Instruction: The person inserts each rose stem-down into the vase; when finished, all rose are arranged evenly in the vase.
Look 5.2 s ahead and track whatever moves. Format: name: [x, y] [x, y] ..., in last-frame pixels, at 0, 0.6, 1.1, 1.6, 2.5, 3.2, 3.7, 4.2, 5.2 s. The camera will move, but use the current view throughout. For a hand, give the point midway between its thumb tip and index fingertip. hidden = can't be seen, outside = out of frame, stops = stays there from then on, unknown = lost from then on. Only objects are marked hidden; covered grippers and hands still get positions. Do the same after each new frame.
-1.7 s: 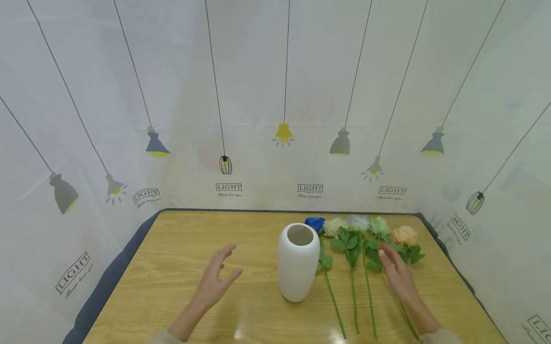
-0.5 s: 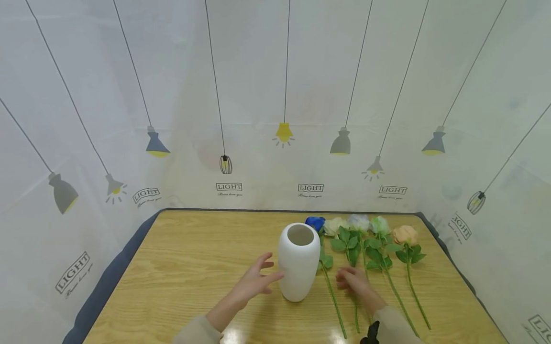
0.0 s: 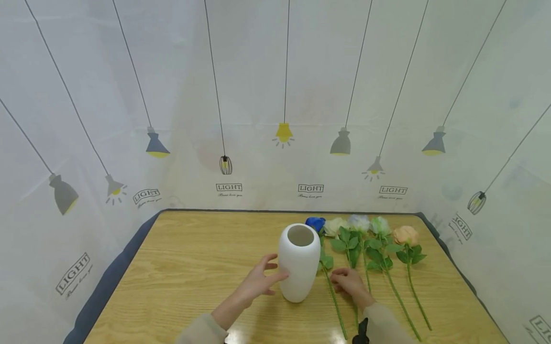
dark blue rose: [315, 226] [315, 225] [318, 224] [323, 212] [357, 170] [404, 159] [433, 123] [344, 127] [275, 173]
right hand: [330, 269] [326, 271] [330, 271] [335, 262] [347, 237] [351, 213] [346, 194] [318, 209] [302, 234]

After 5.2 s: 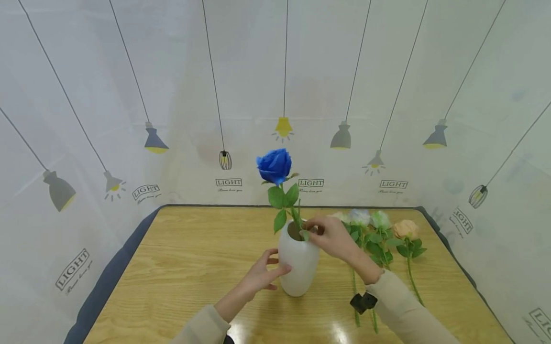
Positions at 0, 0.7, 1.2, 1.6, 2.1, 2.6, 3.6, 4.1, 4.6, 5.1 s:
dark blue rose: [275, 167] [292, 189] stops
cream white rose: [338, 218] [338, 218] [338, 218] [338, 218] [335, 222] [337, 222] [342, 188] [349, 163] [372, 148] [430, 137]
right hand: [303, 228] [332, 214] [355, 231] [354, 248] [351, 256] [348, 260] [348, 240] [348, 225] [345, 213] [357, 188]

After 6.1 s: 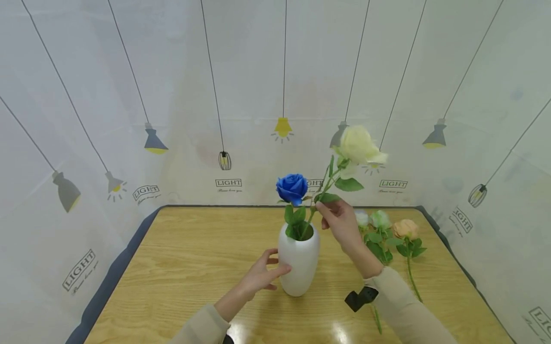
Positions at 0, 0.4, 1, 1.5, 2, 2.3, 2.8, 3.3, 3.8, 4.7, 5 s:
cream white rose: [360, 146] [343, 159] [339, 178] [342, 190] [322, 188] [321, 187] [326, 188] stops
right hand: [316, 202] [308, 212] [317, 212] [332, 206] [313, 208] [311, 210] [332, 209] [351, 228] [365, 242] [359, 261] [360, 259]

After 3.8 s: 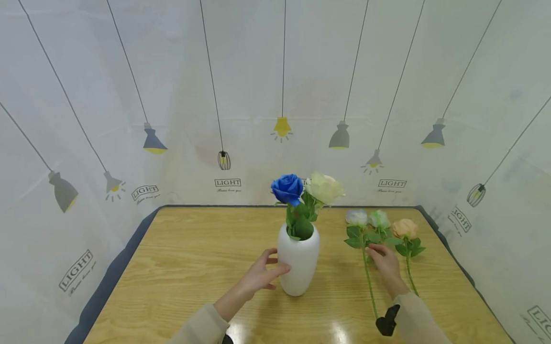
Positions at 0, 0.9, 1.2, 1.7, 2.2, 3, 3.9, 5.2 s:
pale blue rose: [356, 218] [354, 219] [355, 218] [359, 199] [356, 174] [403, 147] [473, 121] [277, 149]
right hand: [363, 242] [358, 261] [359, 258] [358, 245] [354, 231] [356, 212] [367, 191] [302, 218]

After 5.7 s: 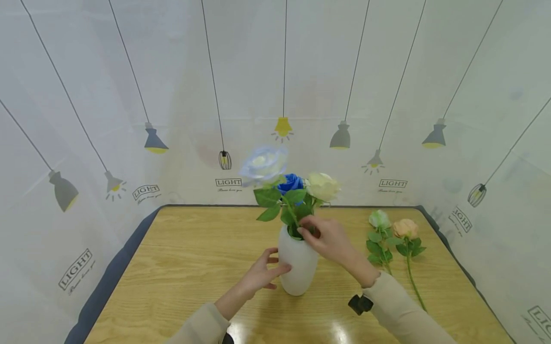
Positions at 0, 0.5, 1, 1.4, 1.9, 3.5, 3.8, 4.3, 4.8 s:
pale blue rose: [263, 165] [279, 207] [280, 208] [279, 210] [285, 213] stops
light green rose: [379, 220] [379, 220] [379, 220] [379, 220] [379, 220] [379, 220] [379, 220] [377, 220] [369, 198]
right hand: [298, 226] [301, 221] [290, 220] [289, 223] [313, 219] [383, 248] [384, 260] [381, 263] [370, 246]

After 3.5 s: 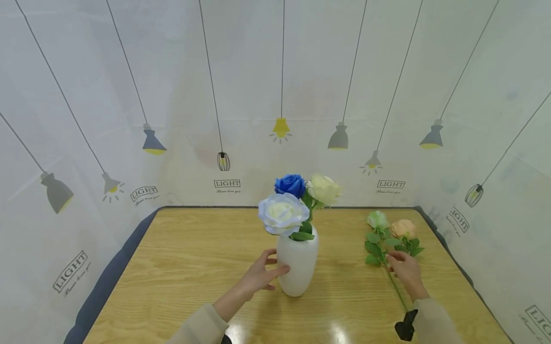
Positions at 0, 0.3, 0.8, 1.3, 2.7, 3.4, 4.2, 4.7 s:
light green rose: [377, 221] [377, 221] [375, 221] [367, 199] [445, 148] [374, 114] [308, 148] [319, 159]
right hand: [382, 249] [383, 260] [379, 263] [369, 247] [374, 197] [321, 205] [306, 226] [314, 209]

